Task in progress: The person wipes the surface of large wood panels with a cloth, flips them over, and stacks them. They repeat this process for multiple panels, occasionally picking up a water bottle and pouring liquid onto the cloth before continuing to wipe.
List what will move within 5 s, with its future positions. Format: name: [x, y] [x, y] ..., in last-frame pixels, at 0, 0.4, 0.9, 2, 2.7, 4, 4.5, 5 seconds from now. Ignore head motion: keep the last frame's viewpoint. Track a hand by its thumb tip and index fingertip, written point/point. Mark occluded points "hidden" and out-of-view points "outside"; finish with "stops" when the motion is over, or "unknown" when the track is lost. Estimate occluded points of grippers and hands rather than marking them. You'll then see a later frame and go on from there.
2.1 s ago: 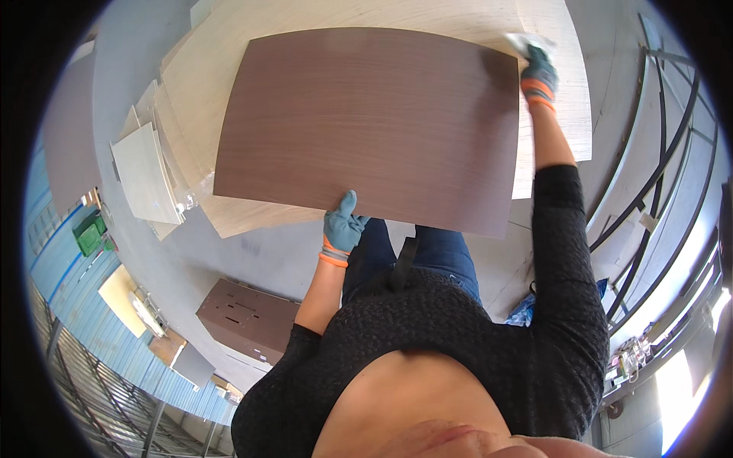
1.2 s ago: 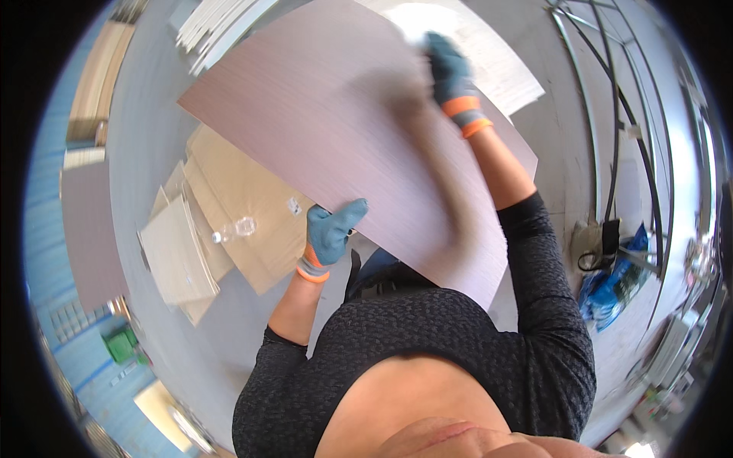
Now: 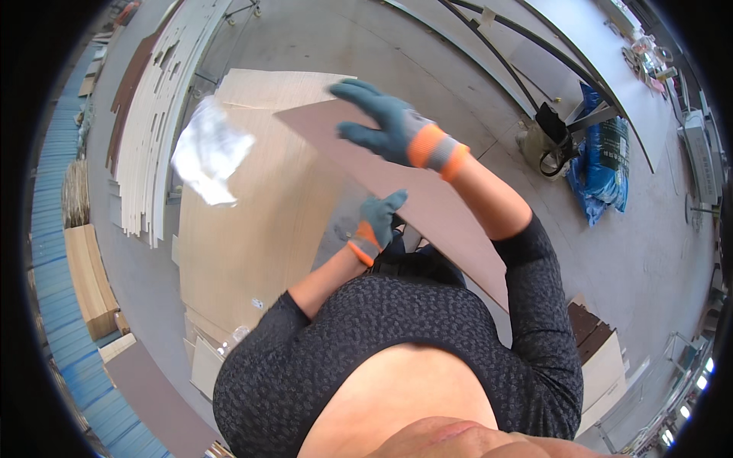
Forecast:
smaller wood panel, brown face and pale back: [412, 195] [533, 197] [635, 278] outside outside [515, 455] stops
left hand: [403, 193]/[408, 191] [531, 197]/[528, 197] [638, 315]/[634, 313] [553, 423]/[539, 422] outside outside [512, 454]/[510, 453] [506, 452]/[506, 451]
right hand: [352, 132]/[344, 88] [538, 263]/[557, 245] [591, 333]/[605, 336] outside outside [480, 456]/outside [480, 455]/outside unknown

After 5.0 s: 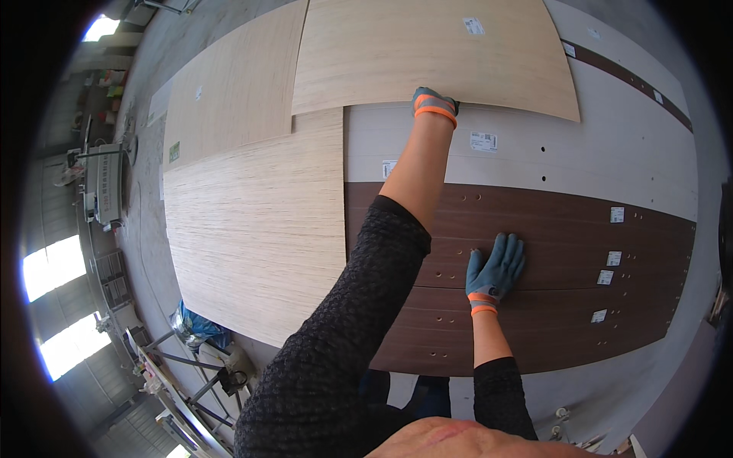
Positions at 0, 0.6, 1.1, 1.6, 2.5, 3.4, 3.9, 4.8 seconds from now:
smaller wood panel, brown face and pale back: [433, 49] [432, 47] [432, 51] [449, 41] [449, 41] [449, 41] hidden hidden
left hand: [433, 120]/[437, 112] [480, 114]/[458, 67] [477, 107]/[449, 69] [477, 104]/[450, 64] [392, 369]/[385, 349] [532, 416]/[530, 404] [553, 437]/[554, 429] [559, 451]/[559, 446]

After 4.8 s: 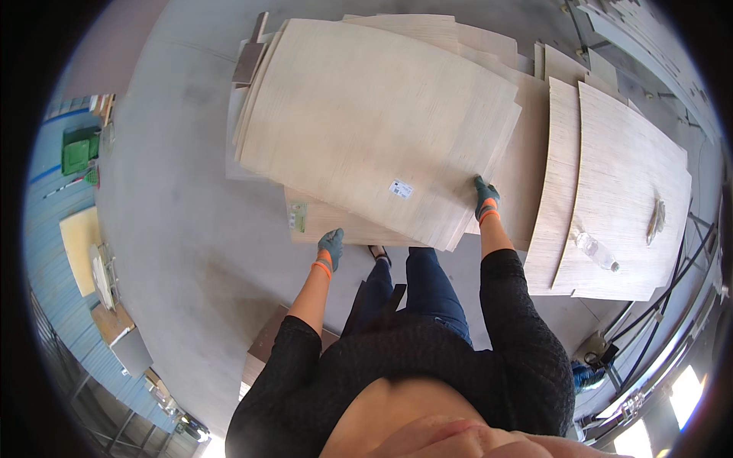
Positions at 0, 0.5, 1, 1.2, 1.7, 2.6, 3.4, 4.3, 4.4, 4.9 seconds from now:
larger wood panel, brown face and pale back: [376, 124] [381, 134] [369, 141] [360, 133] [367, 79] [372, 164] [446, 155] [615, 309] [622, 300] [626, 254]
left hand: [339, 230]/[341, 232] [309, 188]/[329, 184] [305, 185]/[317, 191] [301, 189]/[310, 185] [267, 82]/[281, 83] [220, 182]/[281, 171] [344, 203]/[371, 193] [610, 307]/[600, 301] [614, 296]/[601, 296] [616, 256]/[602, 264]
right hand: [474, 175]/[483, 182] [485, 187]/[478, 183] [504, 177]/[490, 181] [491, 178]/[477, 180] [516, 164]/[539, 150] [494, 284]/[504, 269] [495, 421]/[513, 403] [595, 390]/[598, 375] [600, 384]/[603, 369] [631, 341]/[627, 328]

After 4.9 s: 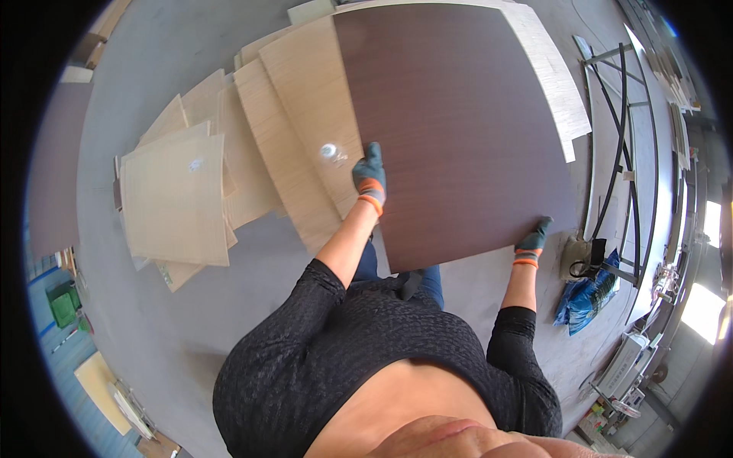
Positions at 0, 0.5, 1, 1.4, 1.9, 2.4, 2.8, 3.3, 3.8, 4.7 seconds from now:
white wiping cloth: [478, 66] [478, 66] [481, 64] [523, 54] [445, 70] [438, 45] [371, 49] [479, 42] [496, 112] [436, 44]
larger wood panel, brown face and pale back: [449, 132] [400, 119] [407, 128] [427, 125] [438, 108] stops
left hand: [378, 143]/[382, 164] [341, 151]/[348, 164] [346, 156]/[353, 174] [370, 159]/[375, 175] [427, 145]/[405, 133] [422, 126]/[403, 112] stops
right hand: [550, 220]/[537, 209] [513, 168]/[520, 172] [491, 63]/[490, 63] [537, 50]/[535, 46] [465, 92]/[461, 79] [422, 52]/[425, 36] [366, 54]/[359, 40] [473, 40]/[479, 30] [489, 113]/[502, 100] [437, 35]/[438, 24]

